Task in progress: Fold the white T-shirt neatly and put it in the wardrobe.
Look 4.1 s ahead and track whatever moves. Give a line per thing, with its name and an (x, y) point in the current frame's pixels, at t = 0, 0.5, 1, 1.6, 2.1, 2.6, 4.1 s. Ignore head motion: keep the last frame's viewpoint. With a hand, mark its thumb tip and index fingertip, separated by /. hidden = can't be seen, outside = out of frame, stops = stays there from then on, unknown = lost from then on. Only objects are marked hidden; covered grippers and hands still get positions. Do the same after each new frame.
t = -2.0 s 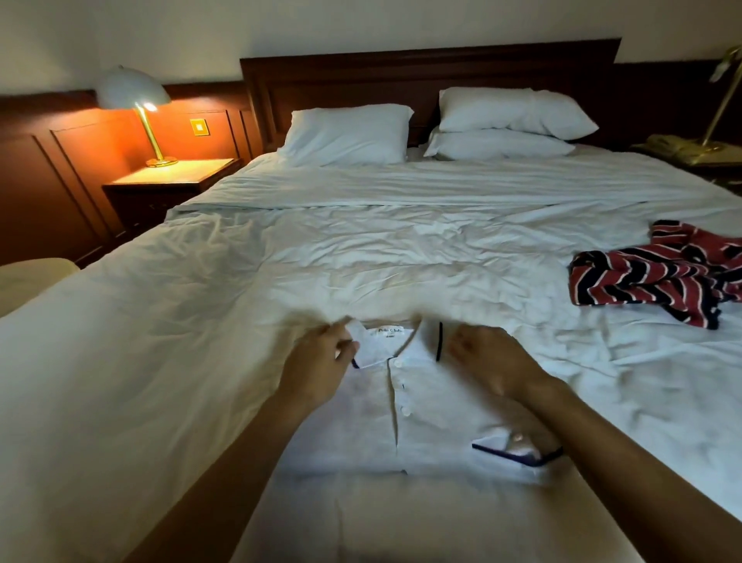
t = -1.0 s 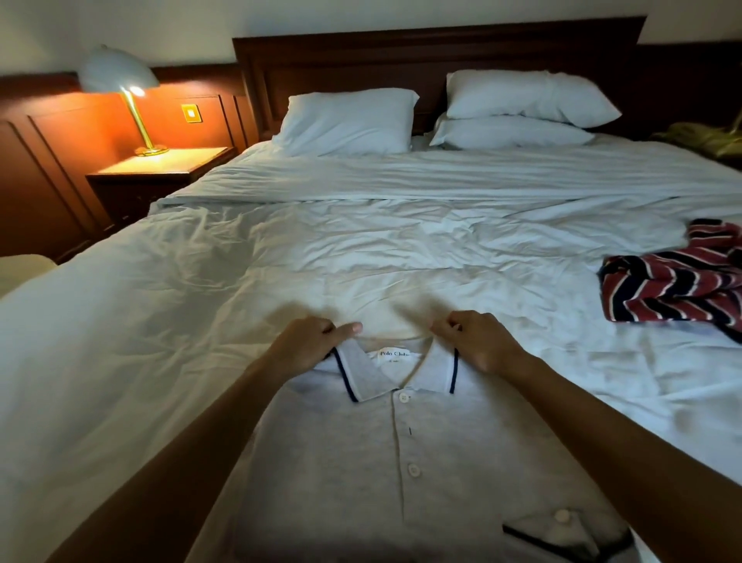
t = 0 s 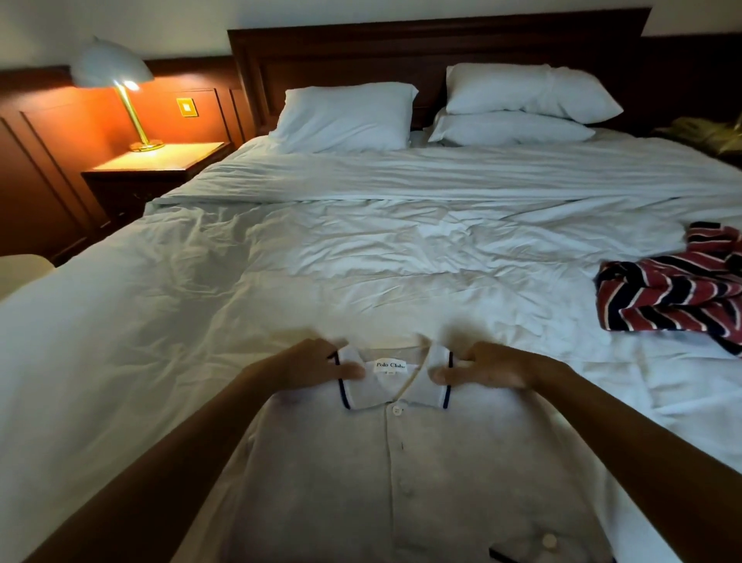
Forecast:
white polo shirt with navy trim: (406, 470) (356, 305) hidden hidden hidden hidden hidden
left hand: (369, 370)/(351, 340) (259, 202)/(257, 227) unknown
right hand: (432, 375)/(462, 386) (421, 230)/(475, 224) unknown

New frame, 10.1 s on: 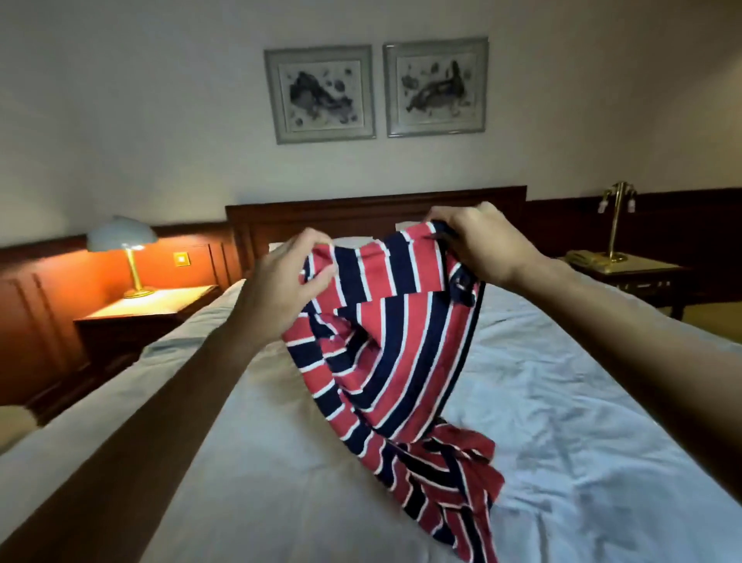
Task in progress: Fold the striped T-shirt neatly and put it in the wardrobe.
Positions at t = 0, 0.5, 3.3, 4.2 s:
red and navy striped shirt: (394, 371) (375, 320) (391, 341) outside
left hand: (330, 264)/(325, 252) (199, 239)/(206, 223) (357, 231)/(346, 220) outside
right hand: (427, 227)/(425, 231) (532, 104)/(496, 92) (547, 173)/(532, 177) outside

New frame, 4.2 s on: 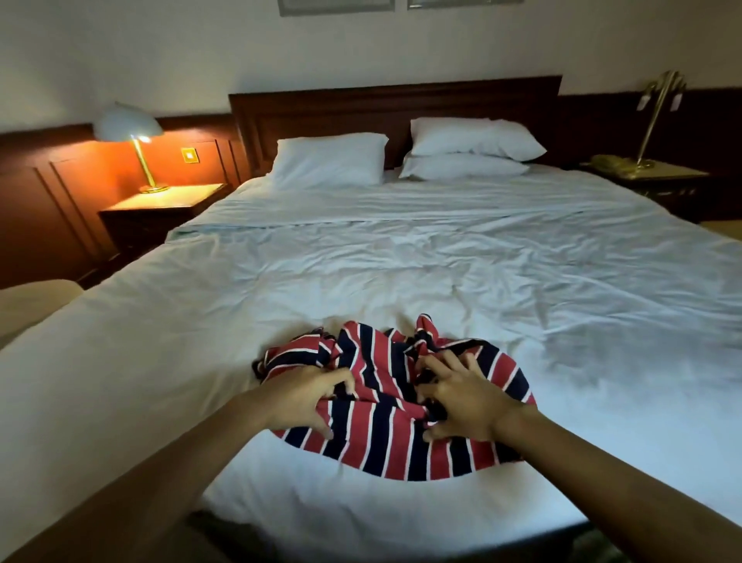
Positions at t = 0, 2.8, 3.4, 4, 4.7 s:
red and navy striped shirt: (388, 395) (411, 296) (403, 355) (382, 353) (364, 353)
left hand: (337, 435)/(354, 391) (258, 319)/(261, 322) (279, 377)/(259, 378) (202, 372)/(200, 351) (299, 323)/(287, 315)
right hand: (419, 437)/(415, 401) (520, 353)/(498, 342) (450, 391)/(442, 382) (420, 375)/(429, 346) (390, 336)/(396, 313)

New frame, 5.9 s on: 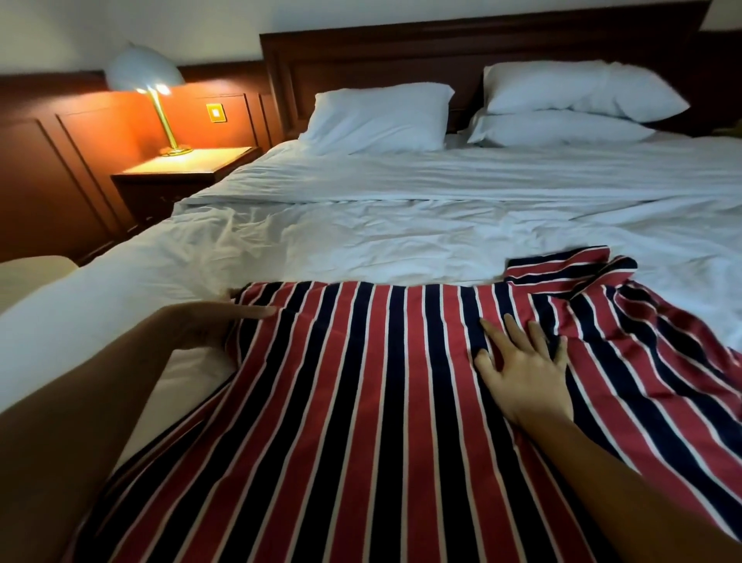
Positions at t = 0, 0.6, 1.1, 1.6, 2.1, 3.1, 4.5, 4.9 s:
red and navy striped shirt: (435, 400) (424, 419) (438, 476) (448, 473) (499, 532) (483, 470) (511, 502) (456, 443)
left hand: (275, 317)/(267, 321) (250, 357)/(254, 329) (190, 495)/(213, 419) (79, 505)/(157, 455) (93, 551)/(80, 470) (575, 513)/(523, 435) (567, 517)/(521, 443) (531, 427)/(495, 373)
right hand: (481, 349)/(487, 317) (477, 375)/(488, 334) (487, 450)/(489, 398) outside/(503, 490) outside/(642, 553) outside outside outside

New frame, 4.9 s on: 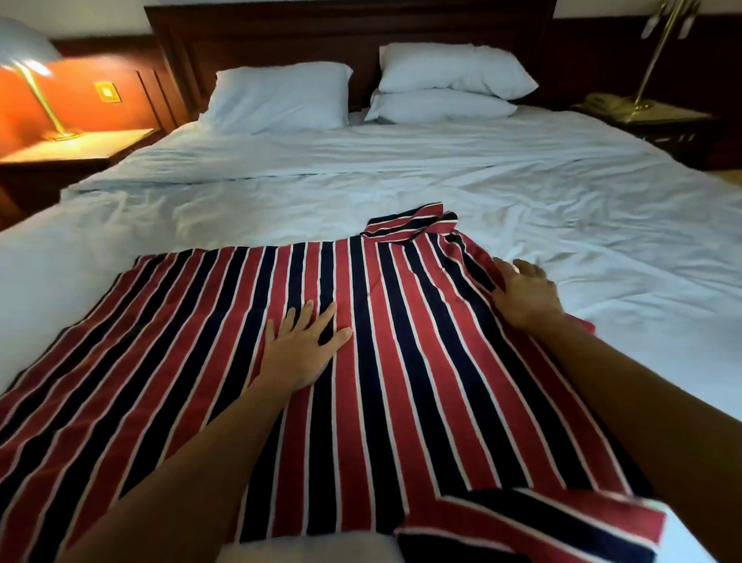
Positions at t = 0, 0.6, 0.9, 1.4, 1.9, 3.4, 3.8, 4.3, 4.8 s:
red and navy striped shirt: (319, 360) (342, 347) (343, 337) (338, 333) (336, 324) (341, 332) (338, 332) (345, 317) (353, 318)
left hand: (348, 330)/(333, 300) (345, 276)/(331, 253) (342, 270)/(331, 246) (336, 256)/(330, 236) (332, 252)/(322, 233) (334, 253)/(328, 235) (334, 254)/(327, 236) (366, 216)/(360, 209) (411, 202)/(400, 193)
right hand: (495, 291)/(495, 261) (519, 280)/(524, 276) (430, 266)/(431, 239) (364, 228)/(397, 234) (393, 191)/(389, 207) (385, 215)/(392, 195) (380, 201)/(382, 194) (434, 240)/(440, 227) (437, 241)/(447, 221)

